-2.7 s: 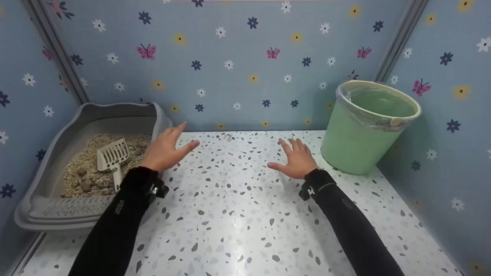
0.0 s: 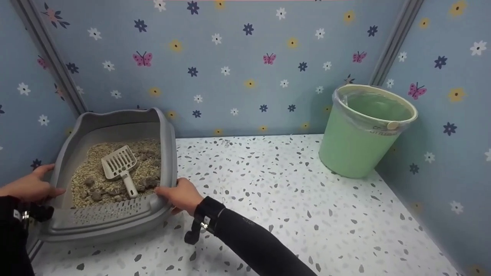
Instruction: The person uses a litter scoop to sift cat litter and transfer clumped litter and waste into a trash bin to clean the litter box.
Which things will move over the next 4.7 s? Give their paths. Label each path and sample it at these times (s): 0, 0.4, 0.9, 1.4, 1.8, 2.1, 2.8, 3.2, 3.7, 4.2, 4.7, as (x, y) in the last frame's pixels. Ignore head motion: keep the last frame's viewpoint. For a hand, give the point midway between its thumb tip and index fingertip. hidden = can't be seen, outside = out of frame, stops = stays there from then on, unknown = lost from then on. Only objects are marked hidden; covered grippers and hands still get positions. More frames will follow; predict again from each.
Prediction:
gray litter box: (114, 173) (124, 173) (162, 170) (193, 167) (207, 167) (219, 167) (231, 168) (232, 169) (234, 172) (237, 182) (238, 185)
right hand: (156, 187) (162, 193) (205, 185) (234, 182) (249, 180) (261, 181) (275, 182) (275, 182) (278, 186) (284, 197) (286, 200)

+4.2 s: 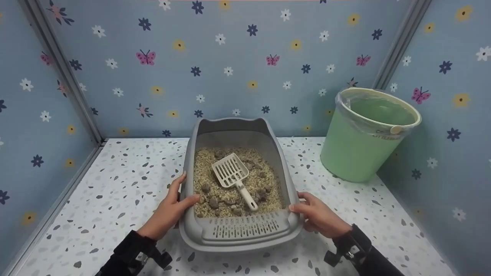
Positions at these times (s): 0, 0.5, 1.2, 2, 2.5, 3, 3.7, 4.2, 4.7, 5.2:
beige slotted litter scoop: (233, 175) (233, 175) (233, 175) (231, 175) (230, 177) (240, 173) (251, 188) (260, 200) (237, 204) (217, 197)
left hand: (186, 179) (185, 182) (182, 165) (187, 169) stops
right hand: (284, 199) (286, 202) (252, 177) (243, 195) (246, 182) (256, 170) unknown

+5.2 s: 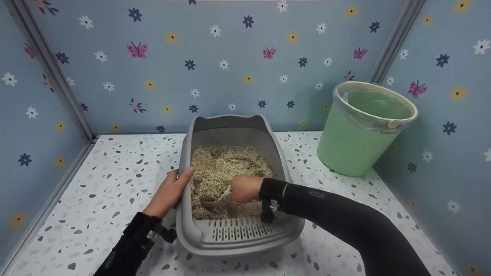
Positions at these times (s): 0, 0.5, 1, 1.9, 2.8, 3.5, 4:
beige slotted litter scoop: (217, 196) (213, 189) (212, 184) (213, 180) (214, 168) (220, 146) (225, 137)
right hand: (229, 194) (226, 188) (223, 186) (224, 184) (223, 177) (225, 160) (229, 152)

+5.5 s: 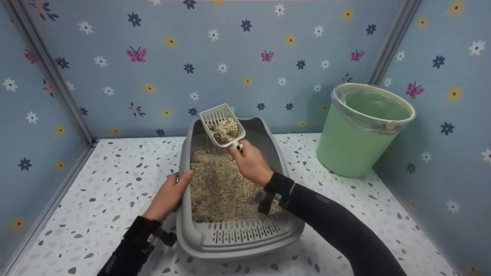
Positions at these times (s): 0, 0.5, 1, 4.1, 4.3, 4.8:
beige slotted litter scoop: (225, 129) (223, 141) (228, 176) (242, 175) (234, 161) (241, 168)
right hand: (228, 146) (228, 156) (239, 179) (247, 177) (242, 171) (248, 175)

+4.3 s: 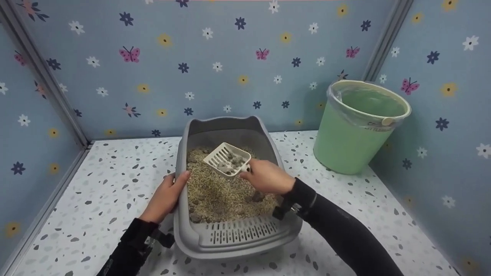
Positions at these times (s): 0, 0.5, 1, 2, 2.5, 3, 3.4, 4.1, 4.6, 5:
beige slotted litter scoop: (230, 161) (238, 167) (249, 152) (323, 98) (351, 93) (359, 95) (363, 90) (359, 86) (300, 102) (267, 145)
right hand: (239, 170) (245, 174) (256, 160) (326, 111) (353, 106) (363, 108) (363, 108) (368, 104) (312, 112) (282, 149)

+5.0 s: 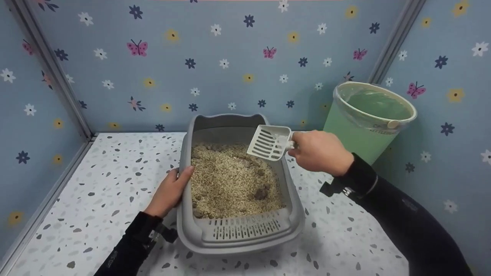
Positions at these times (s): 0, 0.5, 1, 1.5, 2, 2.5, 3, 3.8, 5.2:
beige slotted litter scoop: (273, 143) (262, 182) (259, 189) (264, 199) (261, 197) (248, 183) (238, 165) (230, 153) (239, 144)
right hand: (288, 148) (280, 176) (277, 175) (269, 179) (270, 178) (259, 180) (245, 176) (237, 165) (246, 154)

